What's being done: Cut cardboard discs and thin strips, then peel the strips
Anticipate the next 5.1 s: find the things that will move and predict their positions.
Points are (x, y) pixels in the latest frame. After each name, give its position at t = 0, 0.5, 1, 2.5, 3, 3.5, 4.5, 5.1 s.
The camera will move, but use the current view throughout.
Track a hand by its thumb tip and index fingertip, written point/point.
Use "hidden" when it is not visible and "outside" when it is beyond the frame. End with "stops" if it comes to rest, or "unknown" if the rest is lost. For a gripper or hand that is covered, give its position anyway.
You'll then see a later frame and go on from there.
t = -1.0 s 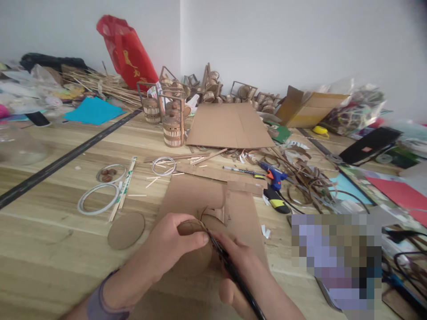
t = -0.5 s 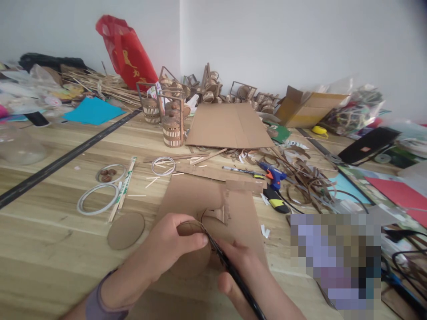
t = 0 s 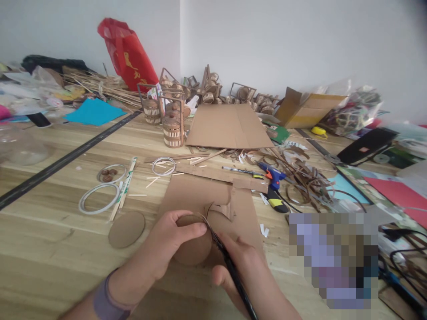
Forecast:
left hand: (208, 226)/(203, 222) (205, 230)/(203, 233) (206, 230)/(203, 233) (206, 225)/(205, 220) (205, 225)/(203, 221) (207, 230)/(208, 227) (206, 228)/(204, 227) (207, 233)/(205, 236)
right hand: (209, 282)/(203, 230) (213, 287)/(201, 233) (213, 279)/(200, 245) unknown

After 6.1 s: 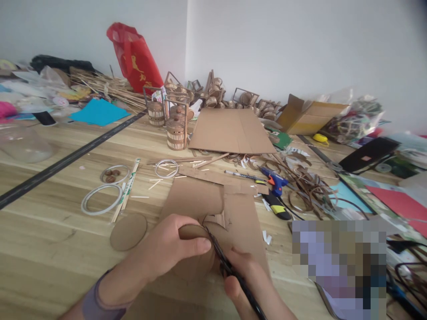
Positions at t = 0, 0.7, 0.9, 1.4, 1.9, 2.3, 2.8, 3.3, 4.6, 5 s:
left hand: (210, 241)/(204, 245) (212, 236)/(207, 237) (211, 238)/(207, 239) (212, 241)/(208, 237) (210, 239)/(204, 241) (212, 243)/(209, 245) (212, 245)/(203, 247) (211, 245)/(203, 248) (211, 255)/(198, 256) (209, 258)/(198, 256)
right hand: (228, 284)/(208, 277) (228, 286)/(207, 255) (228, 284)/(204, 257) (229, 282)/(202, 268) (233, 298)/(207, 274) (229, 286)/(213, 283) (230, 292)/(209, 280) (228, 302)/(210, 281) (225, 293)/(206, 279) (226, 300)/(210, 286)

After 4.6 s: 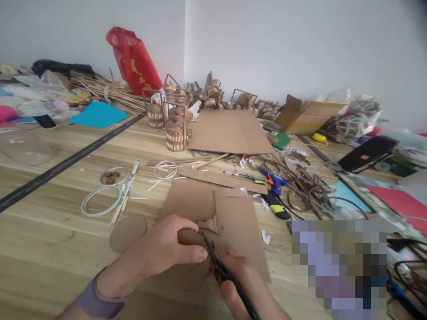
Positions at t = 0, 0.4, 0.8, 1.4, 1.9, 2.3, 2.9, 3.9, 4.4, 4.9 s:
black-handled scissors: (221, 268) (221, 269) (234, 259) (246, 249) (245, 245) (272, 233) (270, 227) (238, 194) stops
cardboard disc: (191, 260) (192, 260) (195, 252) (138, 212) (133, 233) (139, 220) (142, 203) stops
irregular cardboard offcut: (229, 219) (229, 219) (226, 214) (226, 214) (226, 214) (226, 214) (236, 216) (234, 258) outside hidden
left hand: (210, 254)/(197, 255) (207, 258)/(197, 255) (208, 246)/(198, 245) (148, 202)/(147, 187) (134, 239)/(134, 225) (133, 232)/(134, 229) (212, 244)/(230, 206) (210, 279)/(221, 272) (206, 286)/(207, 261) (195, 267)/(195, 244)

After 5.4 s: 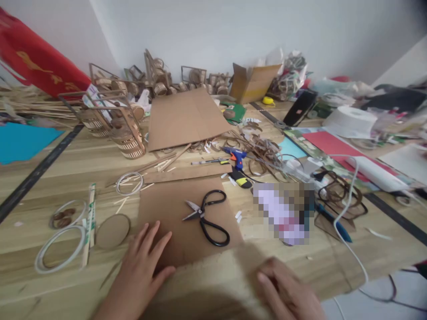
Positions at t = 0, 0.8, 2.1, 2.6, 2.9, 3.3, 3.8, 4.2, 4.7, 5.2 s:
long cardboard strip: (189, 172) (189, 172) (189, 172) (188, 169) (187, 162) (187, 199) (185, 197) (179, 222) (188, 225) (187, 219)
left hand: (166, 258)/(169, 235) (167, 239)/(177, 216) (161, 242)/(172, 223) (162, 241)/(172, 222) (161, 249)/(172, 232) (164, 262)/(173, 243) (207, 283)/(206, 240) (157, 247)/(165, 229) (159, 239)/(166, 227) (161, 234)/(169, 221)
right hand: (251, 258)/(244, 259) (218, 200)/(207, 189) (217, 200)/(206, 188) (207, 172)/(207, 165) (209, 178)/(212, 179) (219, 202)/(221, 206) (215, 208)/(217, 211) (215, 212)/(211, 218) (221, 229)/(211, 211) (222, 218)/(211, 205)

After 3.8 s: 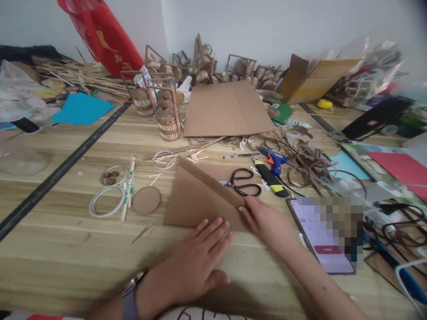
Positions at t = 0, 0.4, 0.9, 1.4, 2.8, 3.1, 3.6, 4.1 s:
long cardboard strip: (215, 188) (210, 209) (213, 215) (213, 209) (216, 206) stops
left hand: (226, 276)/(230, 235) (185, 226)/(195, 212) (182, 219)/(190, 211) (185, 216)/(193, 206) (174, 211)/(182, 208) (174, 211)/(182, 208) (172, 216)/(180, 208) (169, 211)/(179, 206)
right hand: (242, 207)/(243, 210) (244, 211)/(237, 216) (244, 229)/(236, 209) (247, 219)/(237, 203) (257, 210)/(247, 201) (260, 209)/(247, 202) (261, 210)/(253, 200) (260, 212)/(253, 202)

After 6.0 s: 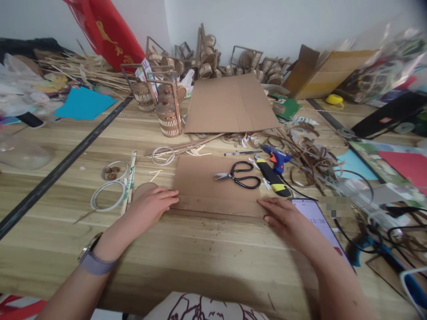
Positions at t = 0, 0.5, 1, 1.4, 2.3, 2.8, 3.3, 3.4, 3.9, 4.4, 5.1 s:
black and clear pen: (242, 152) (242, 152) (242, 152) (242, 152) (255, 132) (288, 240) (274, 228) (275, 226) (273, 227) (285, 237) (245, 234)
left hand: (167, 203)/(179, 202) (166, 202)/(182, 202) (174, 203)/(201, 205) (206, 204)/(231, 209) (211, 206)/(233, 210) (213, 206)/(232, 209) (212, 213)/(233, 209) (210, 214)/(234, 208) (206, 213)/(234, 207) (208, 209)/(234, 210) (211, 206)/(242, 210)
right hand: (267, 213)/(256, 202) (267, 213)/(254, 202) (267, 213)/(255, 202) (268, 213)/(254, 203) (249, 142)/(252, 138) (261, 213)/(254, 206) (264, 213)/(256, 214) (264, 214)/(254, 215) (265, 215)/(253, 213) (259, 220)/(250, 211) (221, 221)/(217, 219)

